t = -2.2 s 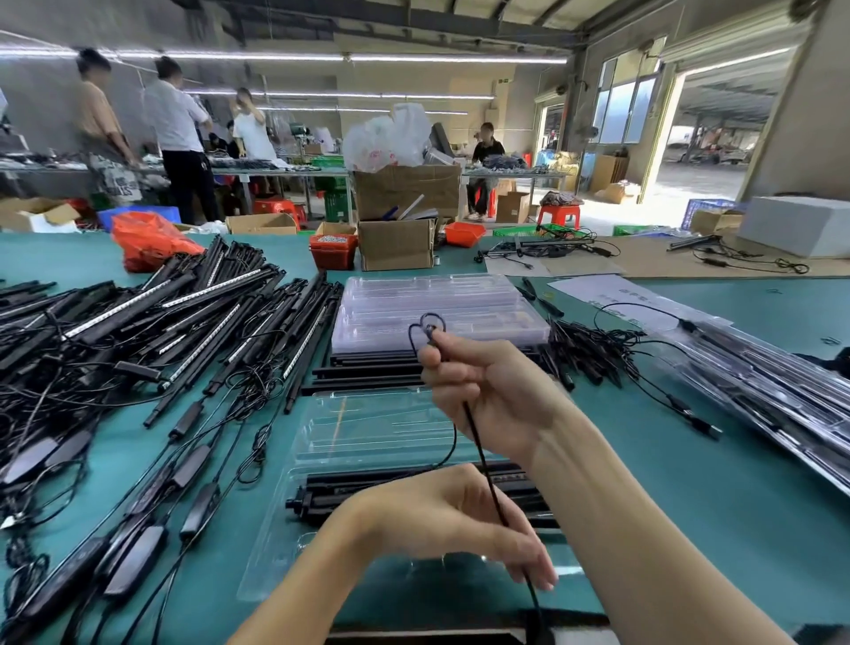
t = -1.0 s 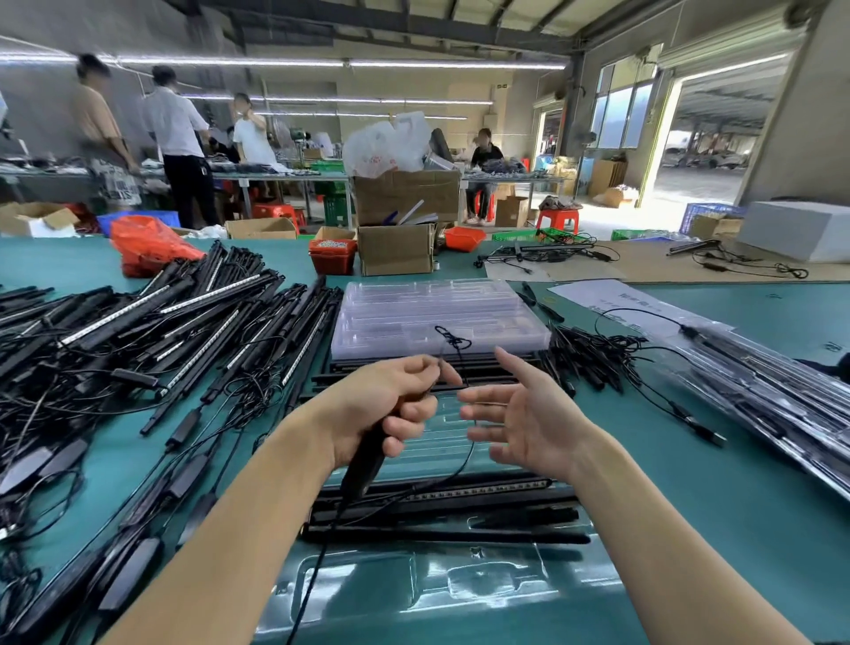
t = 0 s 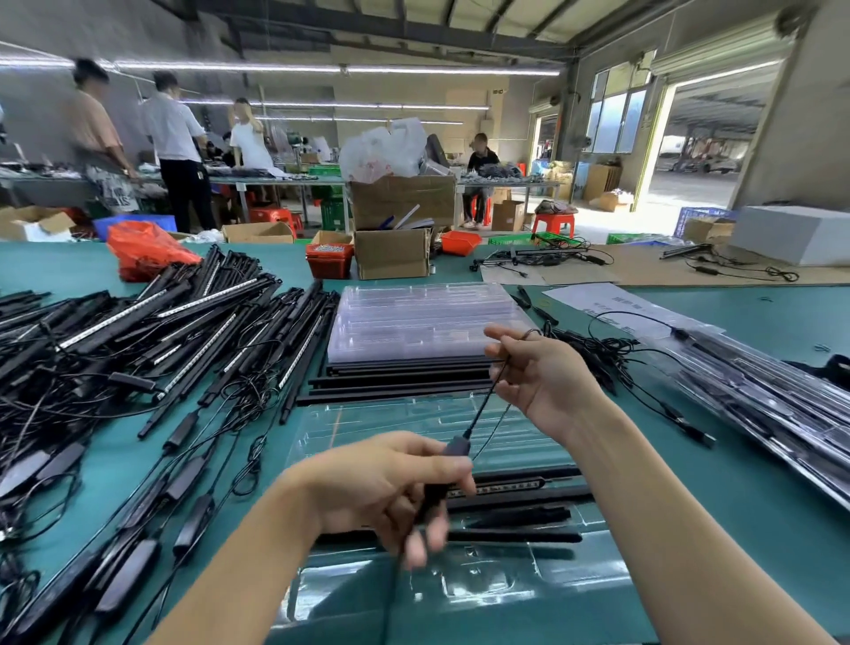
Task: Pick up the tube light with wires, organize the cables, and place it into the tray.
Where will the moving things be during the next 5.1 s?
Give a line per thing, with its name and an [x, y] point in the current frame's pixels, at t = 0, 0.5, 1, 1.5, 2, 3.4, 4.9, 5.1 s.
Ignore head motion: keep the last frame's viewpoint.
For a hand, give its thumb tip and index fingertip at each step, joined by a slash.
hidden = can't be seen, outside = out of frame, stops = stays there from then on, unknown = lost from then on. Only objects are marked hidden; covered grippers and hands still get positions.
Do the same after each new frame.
black tube light cable with inline controller: [445, 469] [355, 348] [351, 268] [426, 452] [448, 505] [488, 575] [472, 579] [472, 579]
left hand: [474, 467]/[466, 492] [357, 341]/[305, 348] [346, 274]/[341, 223] [416, 464]/[435, 451] [443, 521]/[451, 497] [512, 534]/[482, 442] [431, 422]/[430, 422] [439, 429]/[434, 427]
right hand: [497, 343]/[480, 333] [488, 359]/[461, 374] [524, 350]/[514, 348] [550, 393]/[551, 398] [569, 405]/[562, 403] [563, 405]/[559, 406] [464, 426]/[472, 430] [466, 423]/[480, 415]

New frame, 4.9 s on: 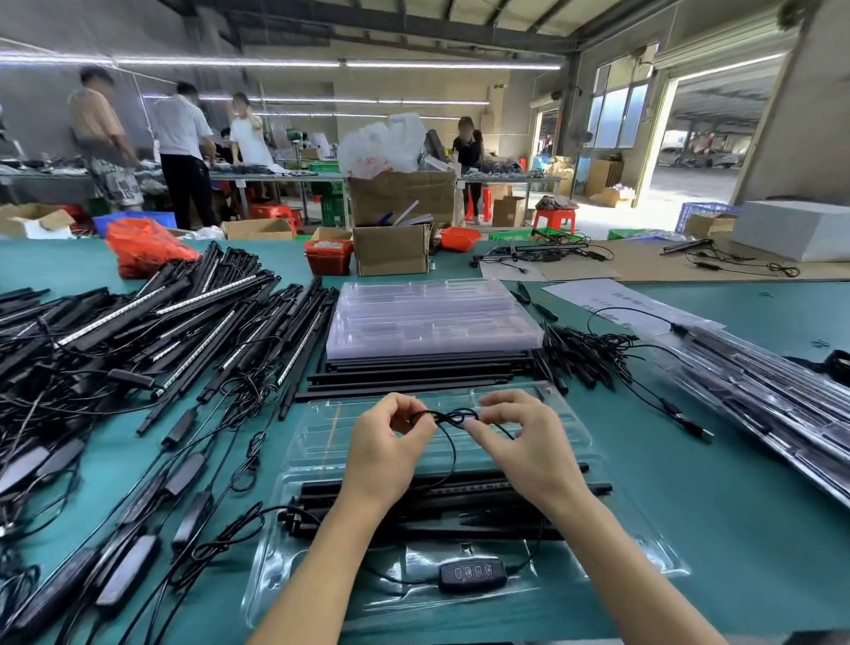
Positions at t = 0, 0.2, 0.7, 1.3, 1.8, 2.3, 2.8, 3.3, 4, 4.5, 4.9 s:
left hand: [430, 418]/[429, 418] [439, 425]/[433, 424] [440, 432]/[432, 435] [436, 427]/[431, 425] [430, 421]/[427, 418] [433, 410]/[428, 403] [429, 417]/[427, 412] [434, 417]/[446, 400] [443, 432]/[451, 421] [452, 451]/[458, 429] [452, 449]/[457, 428]
right hand: [463, 422]/[472, 426] [465, 419]/[480, 411] [461, 426]/[470, 415] [459, 438]/[474, 434] [464, 433]/[482, 435] [466, 422]/[473, 421] [457, 441]/[480, 442] [463, 437]/[490, 445] [628, 383]/[593, 371] [618, 391]/[612, 385] [624, 392]/[595, 411]

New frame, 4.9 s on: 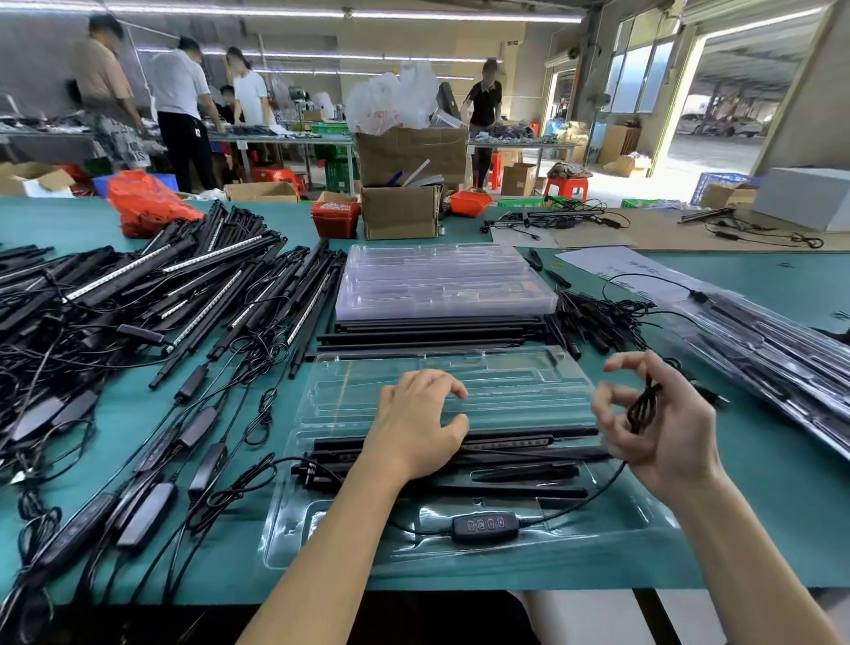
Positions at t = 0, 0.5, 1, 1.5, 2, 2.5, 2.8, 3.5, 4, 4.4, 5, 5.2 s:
black tube light cable with inline controller: [485, 527] [482, 524] [478, 525] [479, 527] [480, 526] [477, 519] stops
left hand: [462, 410]/[467, 390] [461, 416]/[467, 396] [422, 425]/[406, 385] [414, 439]/[407, 382] [417, 444]/[417, 389] [433, 431]/[424, 391] [423, 428]/[428, 389] [430, 438]/[433, 393] [450, 459]/[438, 395] [448, 457]/[445, 401] [452, 464]/[451, 397] [454, 464]/[450, 395]
right hand: [642, 355]/[611, 373] [588, 418]/[613, 456] [560, 432]/[572, 413] [588, 428]/[581, 437] [540, 475]/[579, 479] [532, 485]/[523, 429] [541, 440]/[507, 410] [552, 483]/[587, 479] [537, 510]/[574, 476] [547, 499]/[577, 483] [581, 479]/[597, 469] [579, 478]/[592, 475]

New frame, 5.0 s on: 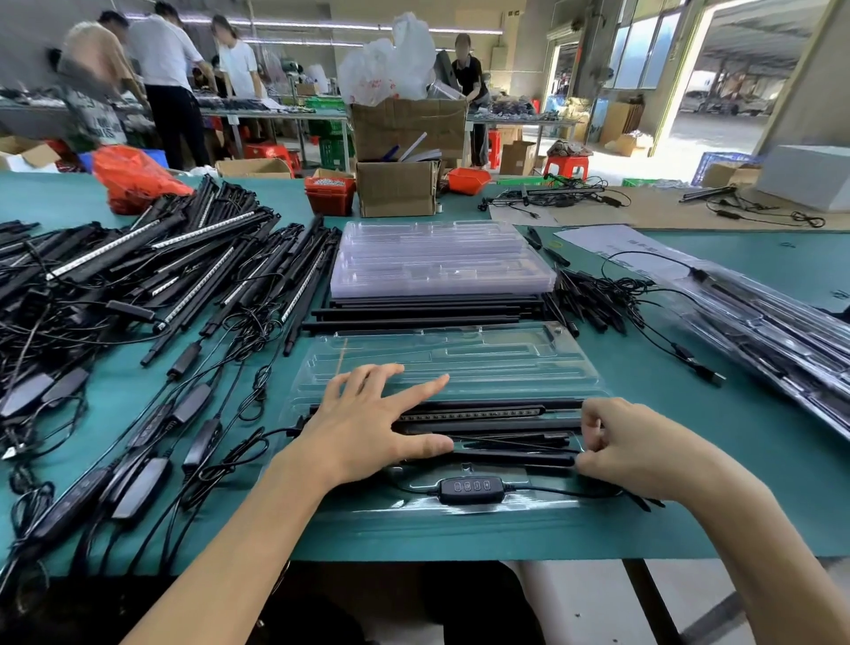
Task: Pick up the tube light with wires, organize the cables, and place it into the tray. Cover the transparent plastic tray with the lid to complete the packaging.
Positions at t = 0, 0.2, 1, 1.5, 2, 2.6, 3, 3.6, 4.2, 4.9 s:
clear plastic tray with hinged lid: [449, 420] [449, 420] [449, 420] [449, 420] [449, 420] [449, 420] [449, 420] [449, 420] [449, 408] [457, 439]
left hand: [449, 440]/[448, 374] [450, 440]/[446, 373] [424, 414]/[438, 376] [424, 414]/[436, 377] [425, 413]/[437, 378] [424, 419]/[438, 377] [419, 408]/[430, 368] [418, 369]/[399, 335] [307, 295]/[320, 322] [380, 375]/[392, 390]
right hand: [577, 455]/[593, 446] [575, 454]/[587, 451] [557, 461]/[584, 452] [575, 491]/[580, 473] [583, 487]/[585, 473] [565, 479]/[561, 436] [564, 477]/[573, 439] [561, 483]/[577, 449] [562, 486]/[575, 449] [562, 481]/[581, 429]

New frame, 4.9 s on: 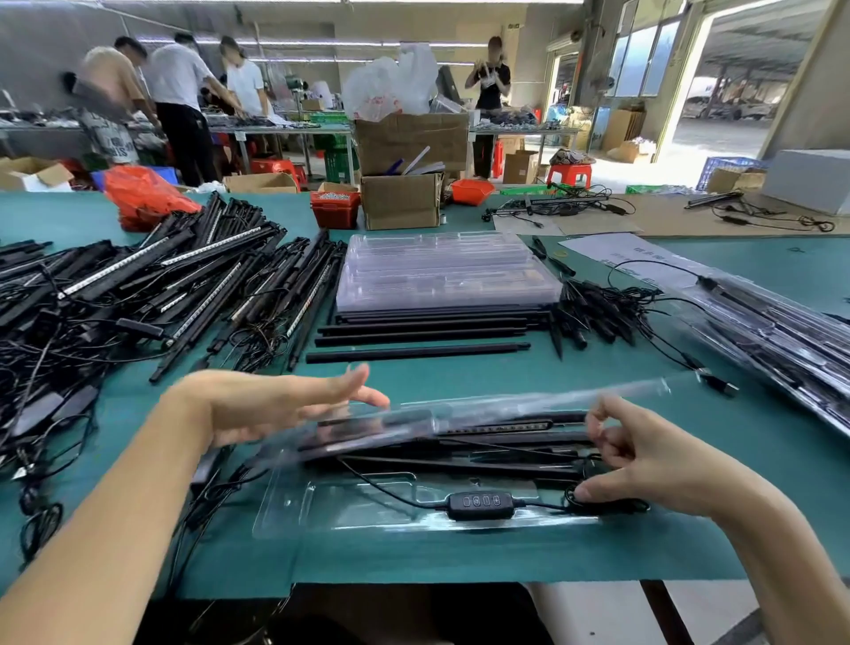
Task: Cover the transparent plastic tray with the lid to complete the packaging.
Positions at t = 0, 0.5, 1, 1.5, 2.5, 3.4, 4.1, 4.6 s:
black tube light cable with inline controller: [479, 505] [481, 469] [479, 456] [482, 452] stops
clear plastic tray with hinged lid: [465, 455] [488, 432] [485, 423] [477, 422] stops
left hand: [387, 390]/[399, 404] [405, 419]/[386, 362] [449, 418]/[427, 383] [470, 456]/[440, 367] [500, 440]/[442, 374] [497, 434]/[438, 364] [469, 418]/[437, 375] [444, 402]/[438, 369]
right hand: [573, 497]/[591, 443] [564, 462]/[604, 445] [556, 445]/[587, 398] [598, 476]/[600, 377] [614, 407]/[638, 432] [617, 420]/[628, 431] [502, 417]/[520, 419] [452, 420]/[476, 396]

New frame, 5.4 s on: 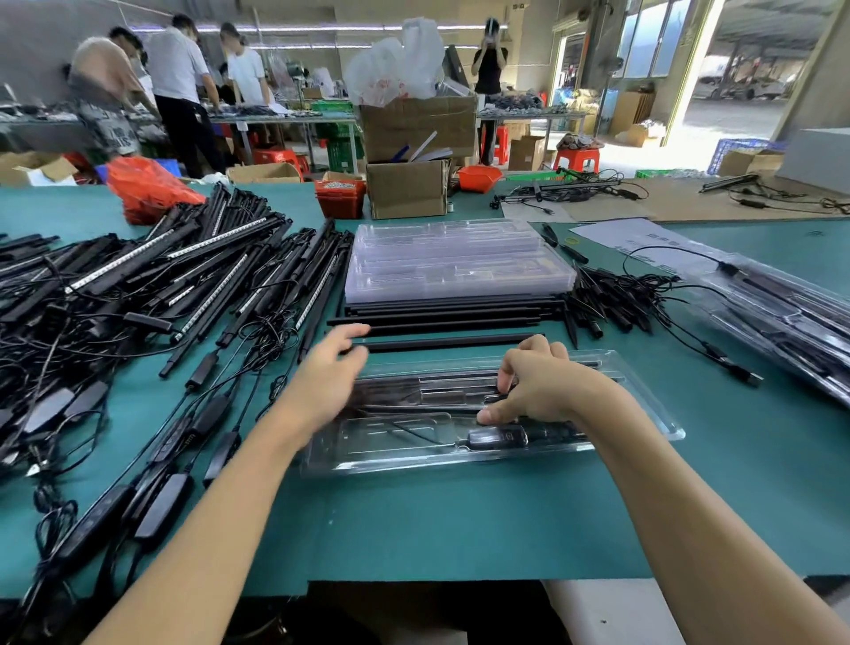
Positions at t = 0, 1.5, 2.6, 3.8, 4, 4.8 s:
black tube light cable with inline controller: [497, 438] [497, 438] [497, 438] [497, 438] [497, 438] [483, 374]
clear plastic tray with hinged lid: [485, 411] [484, 411] [504, 411] [503, 412] [503, 412] [471, 370]
left hand: [361, 347]/[374, 326] [414, 368]/[368, 334] [436, 369]/[412, 355] [518, 442]/[451, 351] [525, 449]/[478, 370] [464, 394]/[465, 379]
right hand: [472, 418]/[501, 392] [472, 421]/[500, 364] [487, 424]/[508, 372] [487, 426]/[511, 350] [489, 429]/[508, 350] [476, 378]/[458, 420]

